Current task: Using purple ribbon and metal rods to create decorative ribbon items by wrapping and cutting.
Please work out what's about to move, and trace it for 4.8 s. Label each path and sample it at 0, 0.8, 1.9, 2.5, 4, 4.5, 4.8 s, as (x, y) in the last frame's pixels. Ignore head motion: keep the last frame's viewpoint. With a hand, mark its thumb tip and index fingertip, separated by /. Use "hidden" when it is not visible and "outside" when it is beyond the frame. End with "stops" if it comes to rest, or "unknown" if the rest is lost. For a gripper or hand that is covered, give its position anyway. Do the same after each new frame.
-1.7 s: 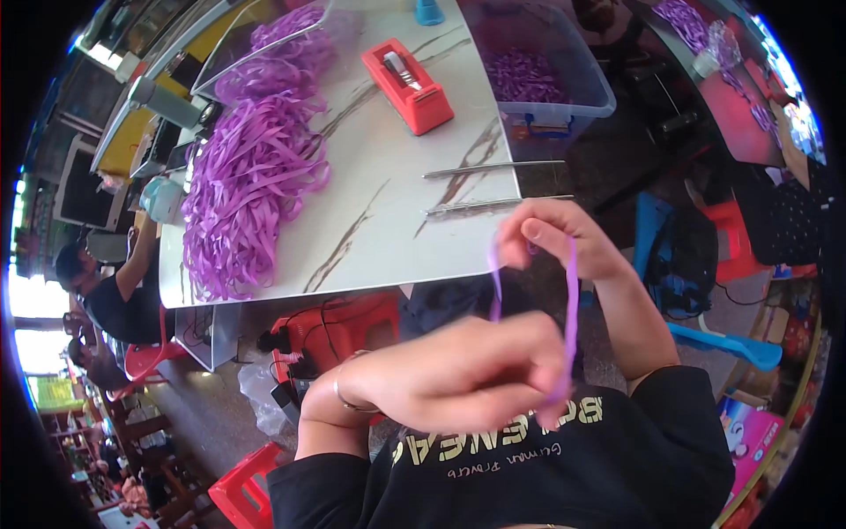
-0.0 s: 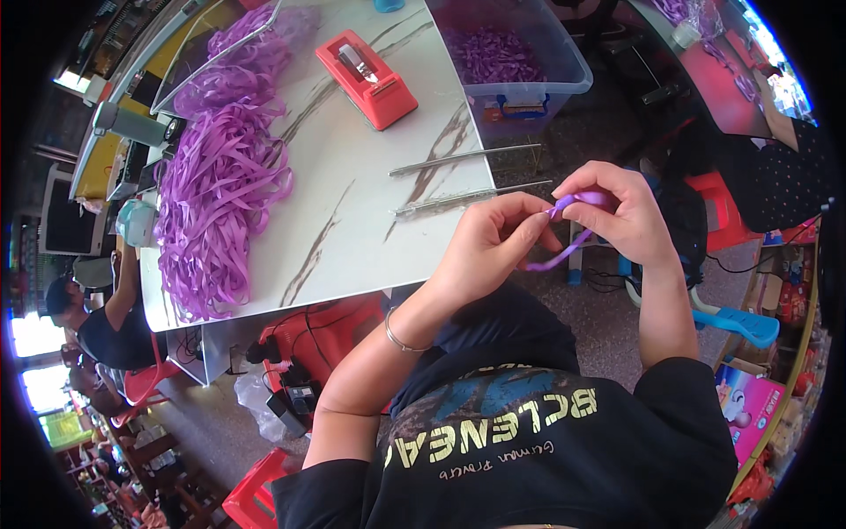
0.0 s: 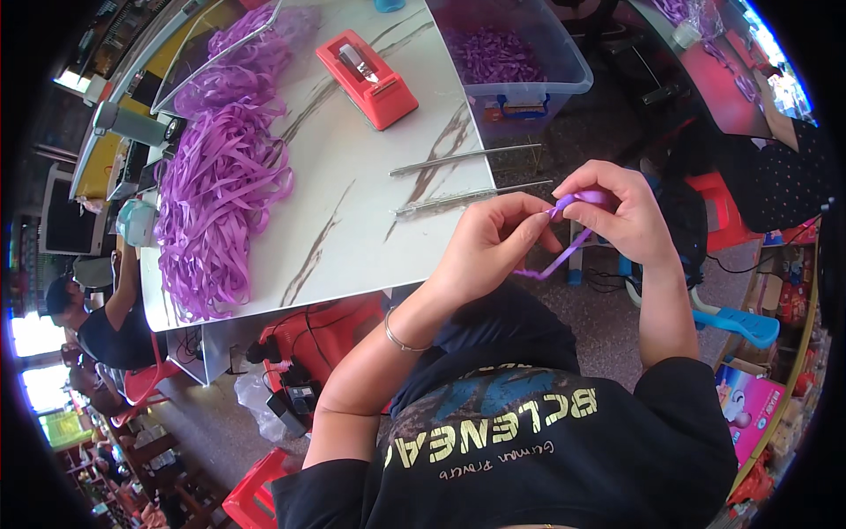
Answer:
purple ribbon: (571, 218) (561, 190) (523, 209) (553, 198) (578, 194) (565, 207) (529, 236)
left hand: (543, 218)/(554, 216) (543, 209)/(548, 210) (506, 144)/(512, 155) (486, 183)/(487, 196) (449, 198)/(444, 207) (458, 201)/(451, 212) (494, 214)/(491, 224)

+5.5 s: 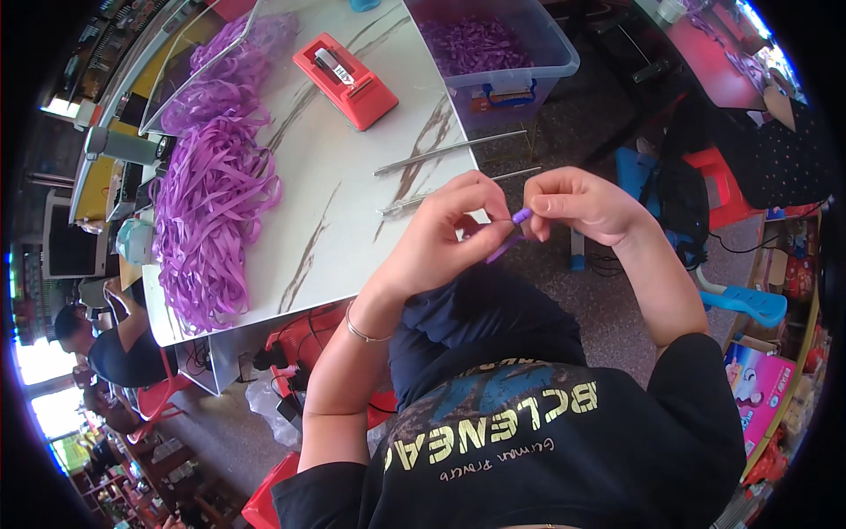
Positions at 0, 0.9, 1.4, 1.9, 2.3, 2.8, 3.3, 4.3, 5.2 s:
purple ribbon: (518, 220) (541, 206) (526, 128) (506, 149) (504, 156) (511, 186) (526, 258) (543, 270) (478, 97)
left hand: (506, 227)/(501, 226) (508, 174)/(513, 164) (488, 117)/(484, 117) (494, 134)/(489, 131) (496, 139)/(487, 136) (495, 138)/(484, 133) (491, 131)/(485, 130) (490, 127)/(483, 128) (487, 137)/(482, 141)
right hand: (533, 205)/(530, 223) (577, 201)/(573, 206) (536, 144)/(530, 147) (515, 160)/(511, 160) (511, 162)/(505, 163) (523, 226)/(512, 227) (553, 365)/(545, 361) (574, 388)/(562, 381) (441, 17)/(432, 29)

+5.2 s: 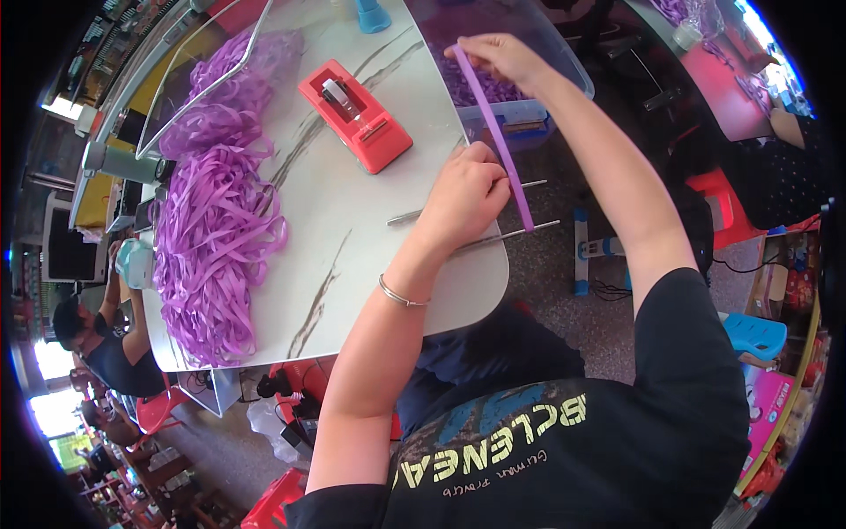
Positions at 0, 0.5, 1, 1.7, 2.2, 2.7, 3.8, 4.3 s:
purple ribbon: (496, 135) (519, 203) (544, 264) (517, 181) (522, 204) (525, 210) (526, 214) (527, 218)
left hand: (506, 181)/(500, 185) (508, 176)/(502, 176) (508, 177)/(502, 173) (501, 167)/(496, 167) (519, 184)/(507, 177) (526, 197)/(508, 180) (516, 245)/(531, 247) (521, 264)/(528, 248)
right hand: (459, 44)/(448, 56) (515, 204)/(508, 212) (578, 342)/(559, 337) (504, 130)/(492, 138) (527, 220)/(520, 219) (535, 236)/(532, 235) (549, 234)/(548, 251) (379, 89)/(381, 90)

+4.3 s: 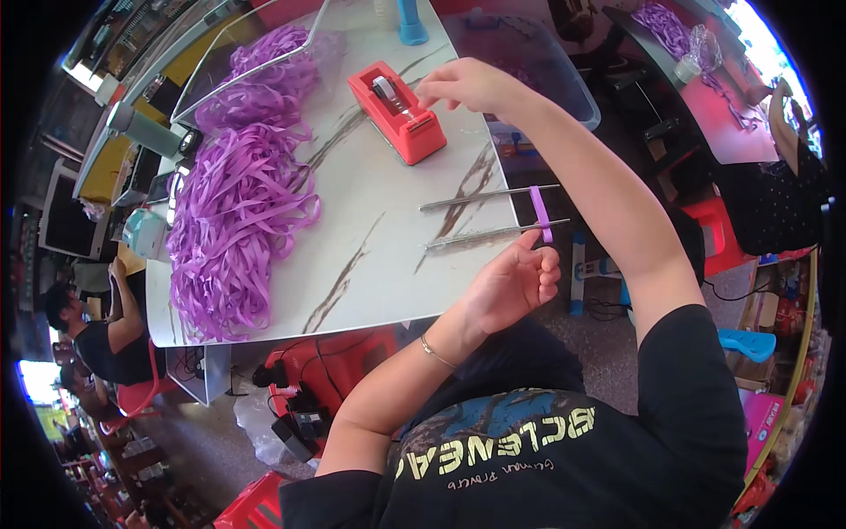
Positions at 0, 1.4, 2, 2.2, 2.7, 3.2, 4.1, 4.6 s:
left hand: (535, 252)/(540, 240) (538, 252)/(544, 234) (536, 254)/(540, 238) (535, 254)/(541, 238) (533, 255)/(539, 239) (534, 255)/(555, 232) stops
right hand: (420, 93)/(419, 96) (474, 150)/(488, 153) (539, 206)/(550, 202) (540, 206)/(550, 198) (542, 196)/(567, 191) (537, 204)/(507, 200) (538, 206)/(531, 215) (550, 189)/(542, 211)

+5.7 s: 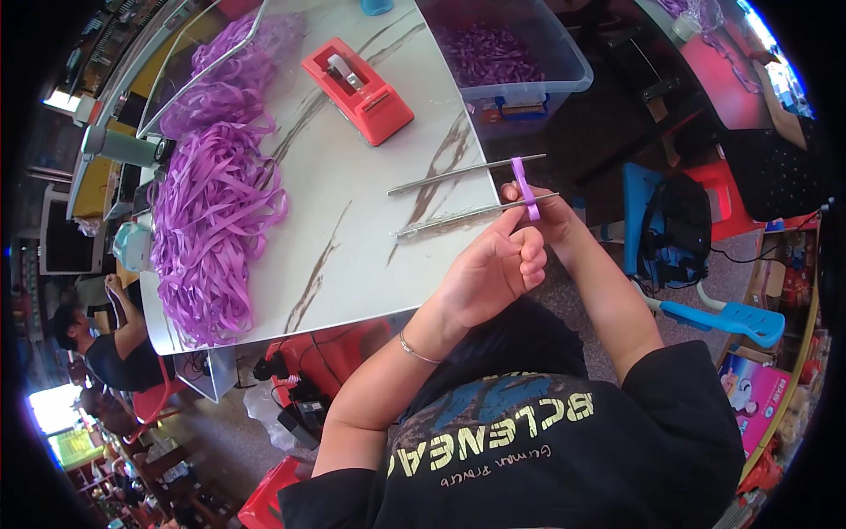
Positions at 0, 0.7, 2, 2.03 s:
right hand: (519, 182)/(506, 191) (542, 166)/(541, 187) (514, 171)/(492, 178) (519, 168)/(495, 175)

